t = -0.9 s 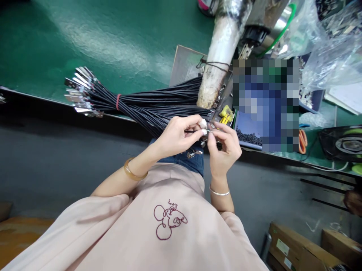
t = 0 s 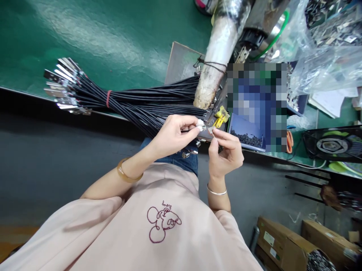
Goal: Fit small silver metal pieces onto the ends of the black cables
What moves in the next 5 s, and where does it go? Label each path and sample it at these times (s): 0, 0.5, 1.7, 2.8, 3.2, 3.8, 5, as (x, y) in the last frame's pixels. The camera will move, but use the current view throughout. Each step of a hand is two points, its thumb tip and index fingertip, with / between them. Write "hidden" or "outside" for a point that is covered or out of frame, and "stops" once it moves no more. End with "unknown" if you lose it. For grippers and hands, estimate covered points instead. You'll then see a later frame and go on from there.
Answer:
black cable with metal plug: (187, 129) (186, 128) (189, 127) (189, 126) (190, 128) (188, 129) (184, 138)
left hand: (200, 129)/(198, 137) (201, 129)/(195, 138) (202, 125)/(199, 134) (203, 128)/(200, 135) (200, 131)/(201, 137) (202, 130)/(203, 131) (196, 141)/(196, 145)
right hand: (212, 139)/(213, 141) (209, 134)/(210, 138) (206, 135)/(204, 137) (209, 131)/(209, 134) (208, 135)/(207, 138) (208, 132)/(208, 136) (218, 136)/(218, 139)

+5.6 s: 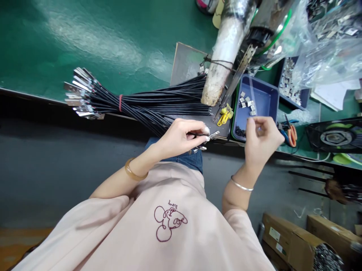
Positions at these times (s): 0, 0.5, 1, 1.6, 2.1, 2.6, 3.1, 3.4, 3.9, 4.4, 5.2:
black cable with metal plug: (195, 135) (195, 128) (195, 130) (194, 131) (197, 126) (198, 125) (197, 127) (198, 126) (195, 133) hidden hidden
thin metal pick tool: (252, 96) (252, 99) (241, 125) (223, 137) (222, 130) (223, 125) (222, 129) (222, 125) (258, 114) (265, 96) (217, 129)
small silver metal shell: hidden (242, 111) (211, 131) (209, 133) (213, 128) (214, 125) (213, 127) (212, 126) (211, 138) hidden hidden
left hand: (205, 137)/(205, 138) (210, 132)/(205, 134) (206, 132)/(203, 133) (209, 134)/(207, 134) (211, 128)/(208, 133) (213, 123)/(208, 129) (209, 125)/(206, 131) (209, 125)/(206, 131) (200, 122)/(201, 123) (199, 119)/(201, 122) (207, 130)/(205, 135)
right hand: (245, 120)/(244, 124) (243, 114)/(243, 115) (217, 128)/(211, 131) (232, 131)/(228, 133) (217, 132)/(218, 135) (217, 127)/(218, 130) (216, 131)/(216, 135) (216, 127)/(217, 130) (257, 121)/(258, 123) (254, 121)/(256, 122) (212, 131)/(211, 131)

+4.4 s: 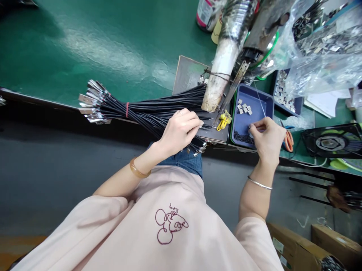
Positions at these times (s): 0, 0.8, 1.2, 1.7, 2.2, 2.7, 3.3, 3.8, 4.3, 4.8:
thin metal pick tool: (261, 104) (217, 133) (217, 134) (217, 133) (220, 138) (219, 134) (217, 135) (224, 133) stops
left hand: (200, 124)/(202, 127) (207, 134)/(206, 139) (208, 135)/(204, 141) (208, 139)/(206, 142) (207, 135)/(205, 138) (208, 128)/(207, 134) stops
right hand: (252, 126)/(254, 128) (212, 136)/(211, 135) (212, 137)/(210, 136) (216, 136)/(214, 135) (217, 140)/(218, 138) (215, 137)/(214, 140) (213, 136)/(213, 140) (217, 135)/(217, 136) stops

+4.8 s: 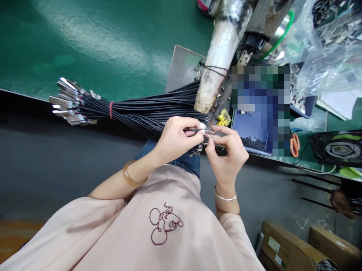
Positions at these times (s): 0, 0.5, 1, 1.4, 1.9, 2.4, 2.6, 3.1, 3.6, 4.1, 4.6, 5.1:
black cable with metal plug: (192, 130) (190, 130) (191, 131) (190, 133) (190, 131) (189, 135) (189, 137) (190, 136) (189, 133) (190, 136) (187, 137) (189, 133)
thin metal pick tool: (216, 135) (216, 134) (216, 135) (215, 136) (214, 135) (215, 140) (228, 128) (254, 103) hidden hidden hidden (229, 143)
small silver metal shell: hidden hidden hidden hidden hidden hidden hidden (240, 113) (219, 137) (208, 134) (208, 138) (210, 135)
left hand: (201, 133)/(202, 137) (202, 132)/(203, 135) (202, 134)/(203, 137) (201, 135)/(202, 138) (202, 132)/(203, 134) (197, 137)/(199, 143) (195, 140)/(197, 145) (202, 142)/(201, 145) (198, 135)/(195, 138) (197, 139)/(193, 141) (197, 140)/(196, 143) (200, 135)/(202, 139)
right hand: (210, 139)/(210, 143) (210, 136)/(209, 139) (211, 138)/(210, 141) (210, 137)/(208, 142) (208, 137)/(206, 141) (211, 141)/(213, 135) (205, 140)/(204, 141) (236, 116)/(236, 117) (220, 136)/(221, 137) (211, 131)/(206, 140) (211, 133)/(211, 142) (238, 141)/(241, 135)

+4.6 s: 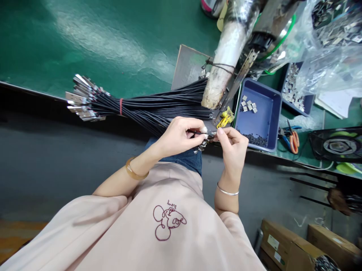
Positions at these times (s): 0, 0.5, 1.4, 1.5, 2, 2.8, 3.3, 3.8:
thin metal pick tool: hidden (235, 138) (225, 131) (223, 138) (266, 106) (246, 131) (220, 131) (219, 132)
left hand: (204, 135)/(203, 138) (207, 130)/(208, 134) (208, 130)/(210, 134) (207, 133)/(209, 137) (199, 119)/(200, 123) (207, 135)/(204, 138) (210, 133)/(208, 136) (209, 135)/(208, 138)
right hand: (217, 129)/(216, 138) (244, 136)/(247, 130) (220, 134)/(220, 137) (228, 136)/(229, 138) (257, 117)/(260, 118) (244, 131)/(250, 137) (214, 134)/(213, 133) (214, 135)/(213, 134)

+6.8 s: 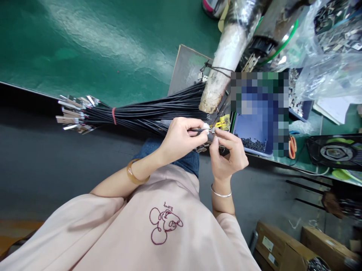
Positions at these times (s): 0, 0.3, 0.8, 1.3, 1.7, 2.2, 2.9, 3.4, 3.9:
black cable with metal plug: (195, 130) (195, 131) (194, 129) (195, 130) (193, 130) (194, 130) (194, 134) (193, 137) (191, 137)
thin metal pick tool: (217, 136) (219, 133) (219, 133) (219, 134) (219, 135) (219, 133) (224, 130) (223, 144) (224, 124)
left hand: (206, 133)/(209, 136) (205, 134)/(209, 136) (206, 131)/(209, 133) (205, 133)/(208, 136) (206, 134)/(207, 137) (205, 133)/(208, 134) (203, 138)/(207, 138) (207, 140)/(204, 143) (199, 141)/(201, 144)
right hand: (214, 138)/(215, 140) (214, 136)/(215, 139) (213, 134)/(213, 138) (214, 137)/(213, 141) (213, 136)/(214, 140) (213, 134)/(213, 138) (218, 136)/(220, 138) (222, 142)/(222, 141) (211, 139)/(210, 143)

